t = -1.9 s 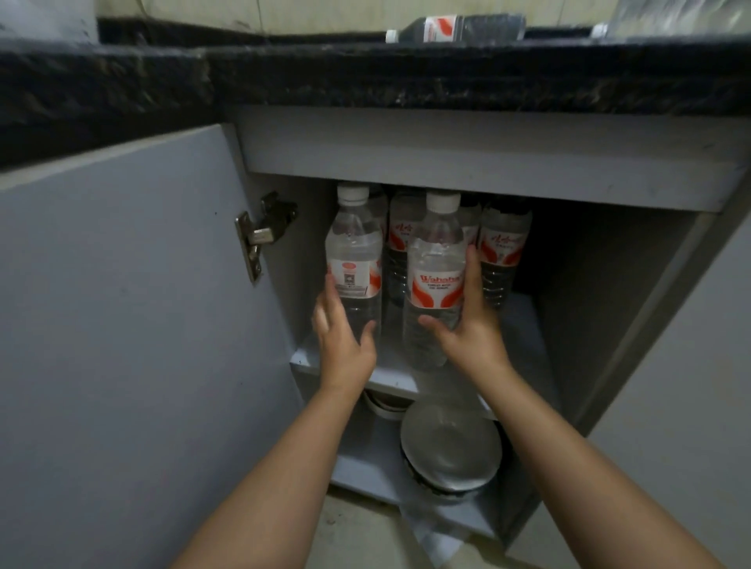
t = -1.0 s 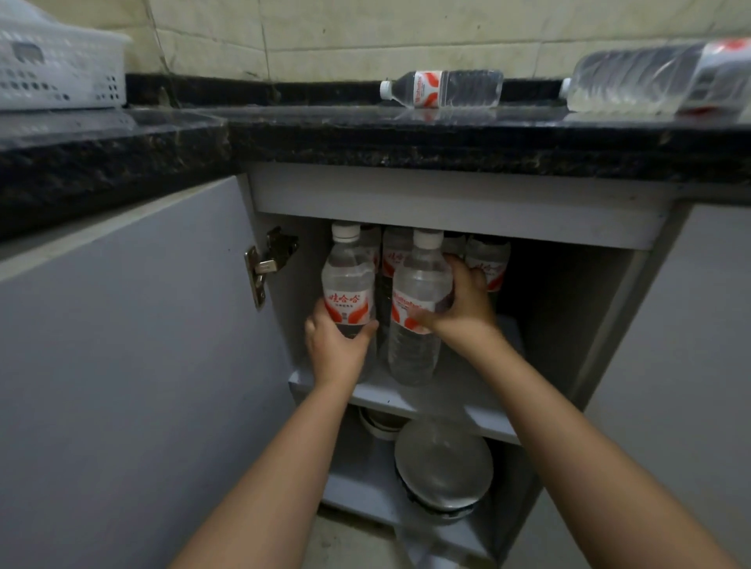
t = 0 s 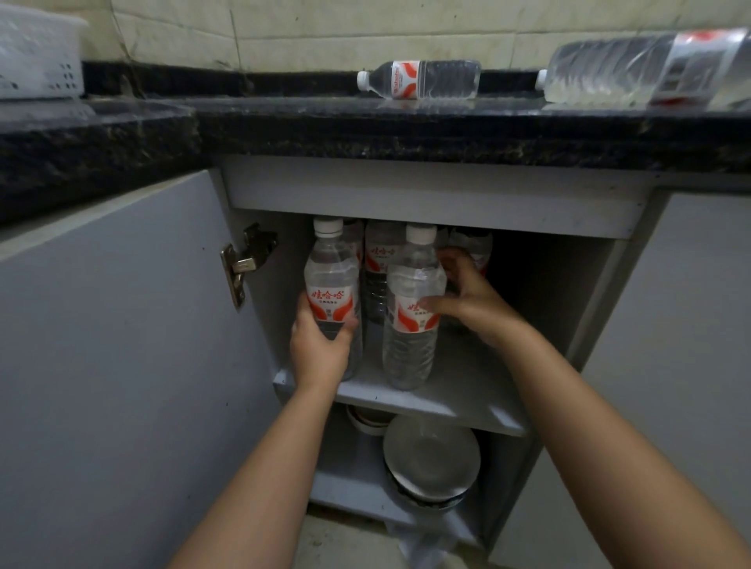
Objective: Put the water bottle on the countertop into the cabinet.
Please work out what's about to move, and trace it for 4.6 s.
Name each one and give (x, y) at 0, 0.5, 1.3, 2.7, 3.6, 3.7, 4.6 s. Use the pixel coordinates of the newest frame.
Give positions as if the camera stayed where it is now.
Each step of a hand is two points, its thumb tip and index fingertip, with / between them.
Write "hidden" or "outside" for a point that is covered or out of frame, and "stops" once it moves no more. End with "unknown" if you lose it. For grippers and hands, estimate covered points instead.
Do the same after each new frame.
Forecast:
clear water bottle with red-white label: (333, 298) (338, 298) (343, 276) (326, 305) (437, 292) (435, 286) (426, 286)
clear water bottle with red-white label: (414, 309) (411, 305) (385, 296) (376, 301) (484, 299) (481, 293) (474, 295)
left hand: (353, 317)/(311, 288) (357, 328)/(302, 291) (364, 318)/(321, 288) (336, 349)/(299, 308) (437, 327)/(409, 287) (436, 322)/(410, 283) (392, 301)/(384, 287)
right hand: (413, 303)/(423, 257) (396, 346)/(422, 277) (394, 340)/(394, 312) (359, 340)/(395, 288) (460, 324)/(501, 283) (460, 319)/(501, 280) (456, 289)/(479, 251)

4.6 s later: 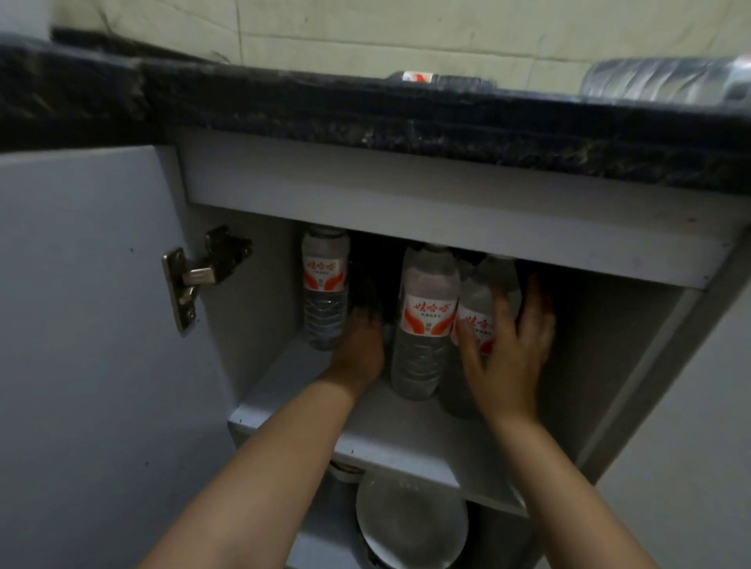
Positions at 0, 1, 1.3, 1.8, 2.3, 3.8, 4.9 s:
clear water bottle with red-white label: (481, 332) (478, 315) (476, 333) (478, 329) (481, 328) (484, 325) (483, 318)
clear water bottle with red-white label: (364, 299) (359, 329) (361, 331) (359, 309) (355, 313) (370, 298) (378, 282)
left hand: (382, 326)/(374, 309) (373, 374)/(369, 337) (378, 361)/(357, 321) (370, 364)/(337, 316) (389, 366)/(314, 319) (382, 340)/(348, 295) (364, 341)/(358, 310)
right hand: (461, 322)/(491, 280) (463, 308)/(486, 266) (462, 321)/(484, 281) (465, 316)/(487, 271) (469, 320)/(490, 273) (444, 324)/(485, 276) (453, 325)/(476, 276)

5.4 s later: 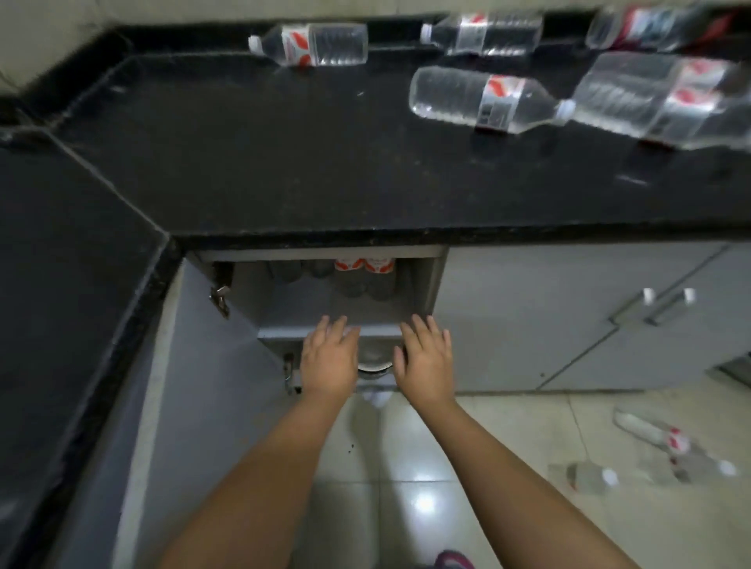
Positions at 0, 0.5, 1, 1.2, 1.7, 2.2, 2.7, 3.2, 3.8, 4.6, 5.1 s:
clear water bottle with red-white label: (487, 101) (487, 101) (487, 101) (487, 101) (503, 86) (542, 125) (554, 124) (496, 185) (309, 359) (286, 318) (286, 294)
clear water bottle with red-white label: (669, 115) (669, 115) (669, 115) (669, 115) (685, 113) (712, 139) (687, 165) (662, 203) (417, 348) (357, 312) (356, 292)
left hand: (352, 338)/(355, 317) outside outside (629, 66)/(607, 43) (528, 104)/(526, 67) (580, 108)/(527, 92) (592, 125)/(577, 72) (527, 194)/(475, 131) (334, 357)/(280, 334) (307, 310)/(269, 301) (313, 284)/(275, 277)
right hand: (400, 365)/(405, 339) outside outside outside (645, 103)/(662, 62) (729, 106)/(686, 104) (660, 127)/(684, 89) (647, 205)/(656, 127) (383, 358)/(410, 298) (333, 315)/(358, 284) (333, 294)/(361, 256)

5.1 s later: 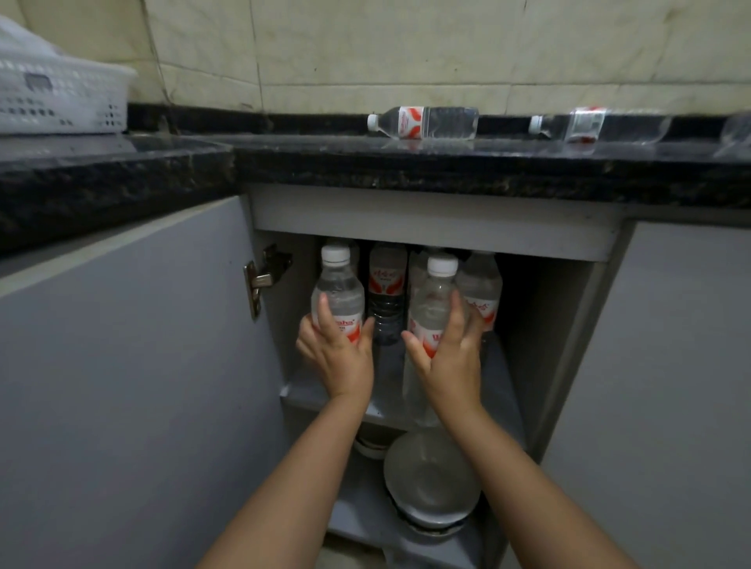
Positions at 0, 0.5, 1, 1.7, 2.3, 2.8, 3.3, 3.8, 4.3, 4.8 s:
clear water bottle with red-white label: (338, 323) (343, 328) (358, 330) (346, 325) (346, 317) (343, 312) (337, 304) (336, 299) (335, 292) (336, 316)
clear water bottle with red-white label: (434, 338) (436, 338) (431, 343) (441, 336) (439, 334) (392, 319) (385, 312) (379, 305) (378, 297) (378, 323)
left hand: (375, 320)/(332, 289) (370, 301)/(317, 277) (374, 298)/(338, 275) (372, 300)/(313, 267) (372, 342)/(313, 304) (364, 336)/(327, 297) (344, 346)/(313, 313) (342, 338)/(322, 305) (336, 340)/(325, 313) (393, 411)/(403, 384)
right hand: (401, 335)/(449, 283) (408, 315)/(466, 282) (414, 313)/(441, 281) (418, 316)/(449, 280) (409, 382)/(456, 336) (372, 361)/(415, 324) (378, 370)/(404, 330) (371, 358)/(390, 318) (386, 356)/(398, 320) (428, 414)/(437, 383)

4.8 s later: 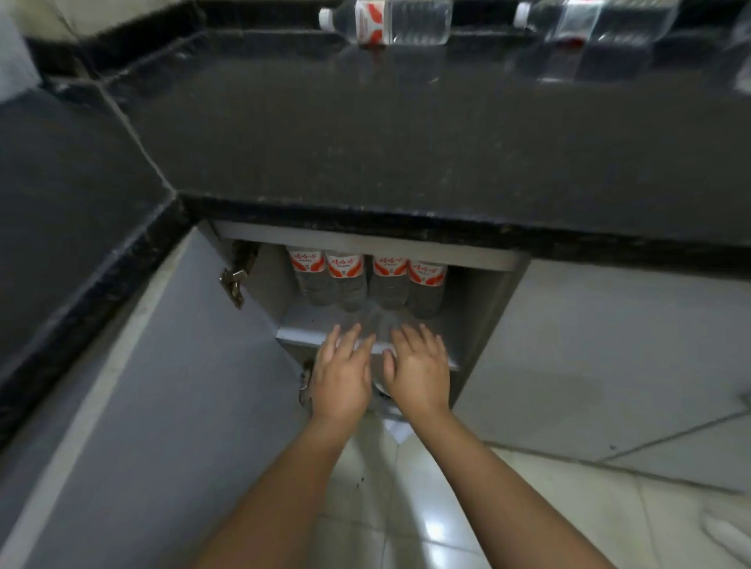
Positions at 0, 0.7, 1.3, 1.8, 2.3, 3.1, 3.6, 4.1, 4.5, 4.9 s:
clear water bottle with red-white label: hidden outside outside outside outside outside (427, 468) (377, 368) (363, 311) (356, 284)
clear water bottle with red-white label: hidden outside outside outside outside outside (502, 477) (428, 362) (424, 323) (416, 307)
left hand: (361, 367)/(369, 343) outside outside outside outside outside (445, 530)/(446, 480) (383, 358)/(372, 322) (367, 300)/(356, 281) (357, 285)/(323, 250)

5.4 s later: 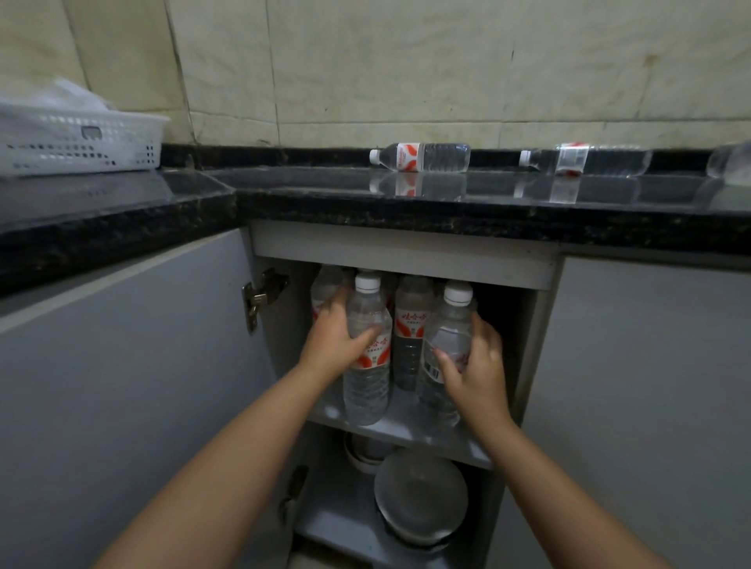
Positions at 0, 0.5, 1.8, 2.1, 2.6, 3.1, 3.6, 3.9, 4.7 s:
clear water bottle with red-white label: (367, 347) (369, 340) (410, 342) (407, 341) (407, 335) (409, 327) (409, 329) (409, 329) hidden
clear water bottle with red-white label: (447, 357) (445, 347) (457, 353) (452, 351) (449, 343) (451, 334) (450, 337) (450, 337) hidden
left hand: (379, 323)/(350, 283) (375, 327)/(357, 289) (410, 366)/(393, 322) (405, 367)/(393, 326) (407, 358)/(393, 319) (412, 351)/(396, 316) (383, 378)/(395, 356) (374, 395)/(389, 367) outside
right hand: (433, 350)/(463, 309) (431, 347)/(460, 305) (443, 404)/(479, 356) (437, 397)/(474, 350) (436, 387)/(471, 346) (438, 377)/(472, 339) (438, 413)/(445, 381) (443, 428)/(451, 399) outside

